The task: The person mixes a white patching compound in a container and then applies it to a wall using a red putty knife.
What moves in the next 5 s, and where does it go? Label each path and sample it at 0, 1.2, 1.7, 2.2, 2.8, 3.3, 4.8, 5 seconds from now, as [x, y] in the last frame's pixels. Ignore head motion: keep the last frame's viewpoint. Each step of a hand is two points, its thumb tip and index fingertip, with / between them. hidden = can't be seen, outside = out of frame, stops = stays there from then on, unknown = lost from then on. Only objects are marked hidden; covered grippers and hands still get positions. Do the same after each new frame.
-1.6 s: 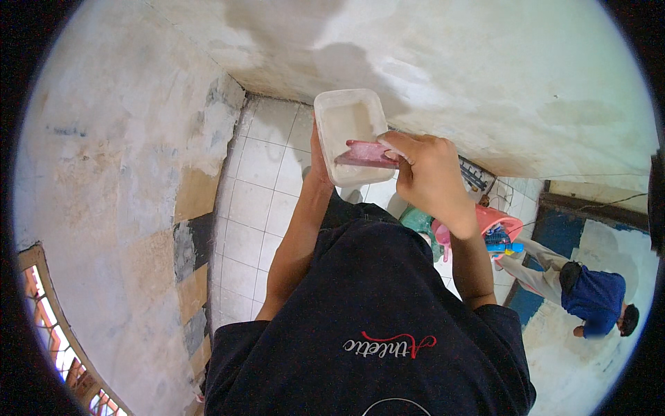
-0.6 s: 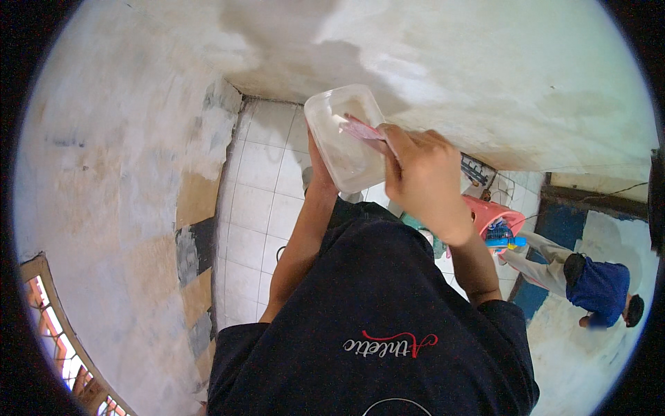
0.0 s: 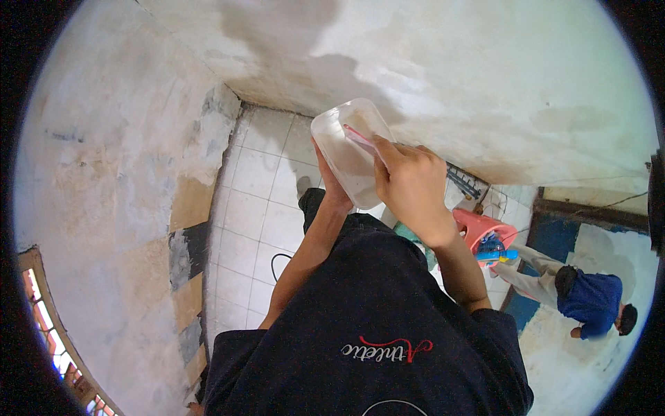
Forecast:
translucent plastic container: [354, 153] [355, 151] [361, 148] [363, 149] [364, 152] [366, 154] [282, 143] [275, 145]
red putty knife: [362, 140] [355, 142] [358, 130] [362, 125] [365, 128] [369, 150] [274, 139] [256, 143]
left hand: [313, 140]/[348, 122] [313, 149]/[348, 126] [332, 146]/[358, 126] [336, 135]/[363, 115] [337, 142]/[364, 120] [339, 141]/[367, 122] [253, 130]/[286, 112] [246, 126]/[283, 110]
right hand: [383, 164]/[380, 143] [375, 162]/[370, 142] [378, 151]/[371, 135] [378, 131]/[379, 126] [380, 128]/[383, 126] [388, 148]/[392, 143] [291, 141]/[294, 138] [269, 146]/[275, 141]

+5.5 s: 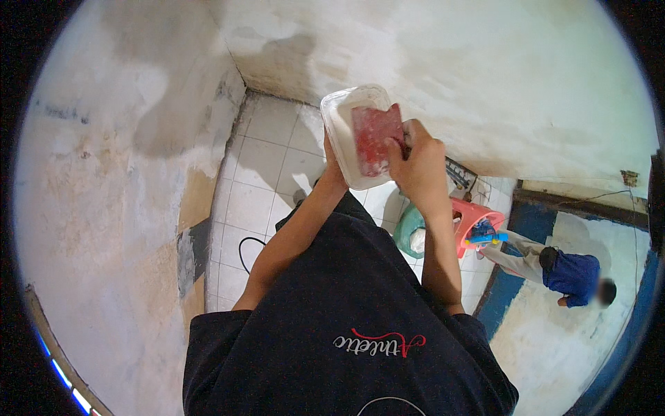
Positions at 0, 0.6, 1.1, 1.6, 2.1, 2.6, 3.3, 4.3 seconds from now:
translucent plastic container: [359, 136] [358, 106] [367, 95] [369, 90] [368, 80] [370, 80] [374, 83] [369, 85]
red putty knife: [378, 138] [384, 99] [385, 75] [383, 68] [376, 60] [379, 63] [386, 65] [387, 64]
left hand: [329, 118]/[368, 108] [332, 92]/[365, 82] [344, 77]/[372, 70] [343, 71]/[370, 65] [344, 63]/[370, 54] [347, 64]/[372, 56] [348, 64]/[374, 58] [341, 67]/[369, 58]
right hand: [394, 140]/[403, 138] [397, 101]/[402, 96] [395, 76]/[402, 72] [392, 71]/[397, 66] [384, 62]/[391, 57] [391, 64]/[393, 56] [397, 64]/[402, 62] [396, 65]/[398, 58]

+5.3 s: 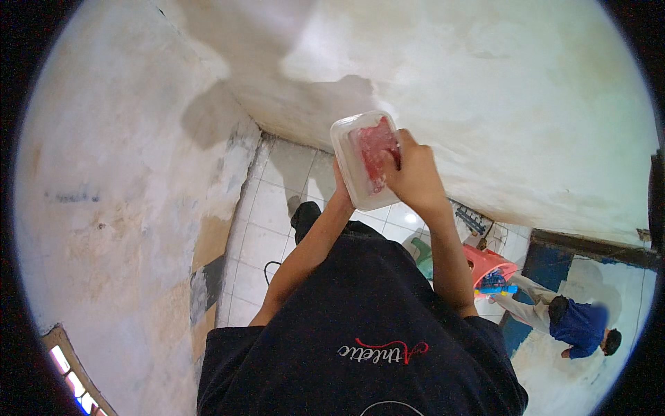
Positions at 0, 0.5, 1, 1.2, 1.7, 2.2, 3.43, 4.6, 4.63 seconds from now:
translucent plastic container: [367, 160] [369, 158] [370, 157] [371, 155] [368, 156] [366, 156] [359, 155] [369, 173] [370, 174]
red putty knife: [378, 152] [395, 149] [394, 152] [395, 146] [400, 146] [396, 159] [396, 157] [377, 169] [381, 167]
left hand: [336, 145]/[368, 130] [337, 145]/[368, 133] [335, 142]/[368, 129] [335, 139]/[368, 124] [330, 141]/[362, 129] [326, 146]/[358, 130] [320, 153]/[353, 130] [340, 158]/[370, 142] [341, 159]/[370, 144]
right hand: [386, 153]/[390, 144] [413, 151]/[414, 143] [426, 165]/[420, 148] [425, 164]/[417, 146] [425, 161]/[423, 147] [420, 169]/[419, 159] [414, 169]/[416, 162] [396, 171]/[400, 167] [398, 170]/[402, 166]

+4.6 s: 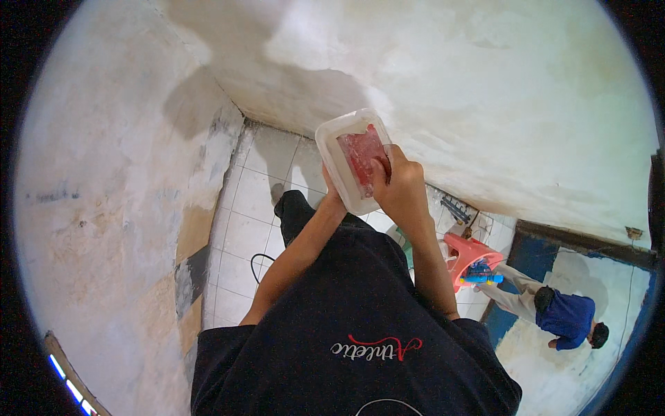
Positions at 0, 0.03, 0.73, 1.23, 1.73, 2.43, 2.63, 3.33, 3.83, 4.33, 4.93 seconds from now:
translucent plastic container: [355, 161] [356, 162] [356, 164] [340, 164] [306, 163] [266, 160] [259, 166] [252, 173] [255, 176] [269, 168] [277, 136]
red putty knife: [365, 157] [368, 156] [361, 160] [351, 157] [302, 157] [262, 154] [242, 161] [224, 170] [242, 171] [269, 165] [313, 133]
left hand: [326, 146]/[357, 130] [326, 147]/[356, 131] [329, 151]/[356, 135] [299, 148]/[339, 135] [276, 149]/[307, 133] [230, 146]/[266, 128] [229, 151]/[260, 132] [225, 158]/[255, 139] [229, 161]/[255, 144] [237, 150]/[270, 137] [251, 126]/[276, 114]
right hand: [384, 160]/[388, 156] [386, 159]/[391, 155] [371, 166]/[376, 159] [366, 152]/[366, 150] [314, 158]/[320, 155] [277, 154]/[285, 150] [256, 160]/[264, 157] [232, 165]/[244, 165] [250, 173]/[261, 171] [281, 161]/[288, 165] [323, 141]/[322, 134]

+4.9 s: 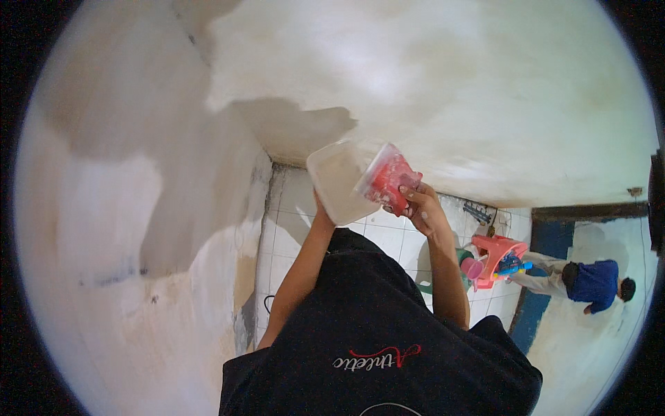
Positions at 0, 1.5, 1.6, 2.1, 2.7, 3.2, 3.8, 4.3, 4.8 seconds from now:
translucent plastic container: [344, 182] [273, 214] [274, 209] [272, 208] [265, 219] [284, 252] [380, 211] [448, 197] [468, 188]
red putty knife: [390, 179] [446, 139] [434, 157] [442, 136] [429, 127] [441, 146] [489, 191] [465, 197] [474, 184]
left hand: [318, 175]/[338, 161] [253, 209]/[269, 193] [256, 203]/[275, 186] [252, 204]/[271, 184] [252, 214]/[269, 194] [264, 251]/[280, 228] [355, 203]/[376, 191] [430, 182]/[449, 170] [446, 169]/[468, 166]
right hand: [403, 185]/[395, 178] [453, 145]/[444, 136] [440, 164]/[433, 156] [457, 147]/[446, 140] [447, 136]/[439, 129] [449, 149]/[439, 144] [503, 205]/[499, 196] [479, 196]/[482, 193] [487, 184]/[484, 179]

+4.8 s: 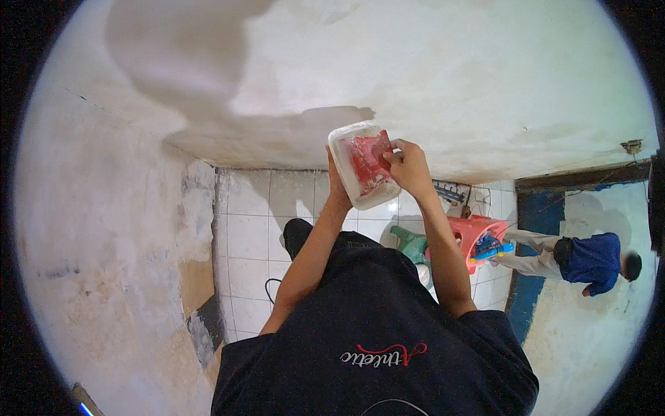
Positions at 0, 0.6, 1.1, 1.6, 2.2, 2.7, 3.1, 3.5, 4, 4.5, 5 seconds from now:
translucent plastic container: [365, 165] [330, 170] [288, 199] [254, 233] [267, 226] [256, 240] [259, 239] [253, 252] [257, 277] [267, 257] [276, 250]
red putty knife: [370, 159] [400, 158] [393, 118] [363, 157] [402, 121] [380, 136] [440, 126] [363, 173] [400, 144] [388, 151] [382, 169]
left hand: [325, 148]/[364, 139] [301, 167]/[321, 153] [260, 199]/[275, 180] [230, 233]/[241, 214] [244, 222]/[258, 202] [234, 237]/[250, 213] [236, 237]/[251, 214] [234, 249]/[252, 227] [239, 274]/[255, 254] [251, 253]/[267, 235] [260, 244]/[280, 231]
right hand: [389, 156]/[387, 151] [413, 167]/[405, 158] [400, 119]/[392, 115] [371, 150]/[364, 148] [415, 131]/[406, 125] [385, 133]/[379, 128] [453, 141]/[444, 132] [363, 169]/[358, 164] [406, 150]/[398, 142] [396, 152]/[389, 150] [392, 164]/[386, 161]

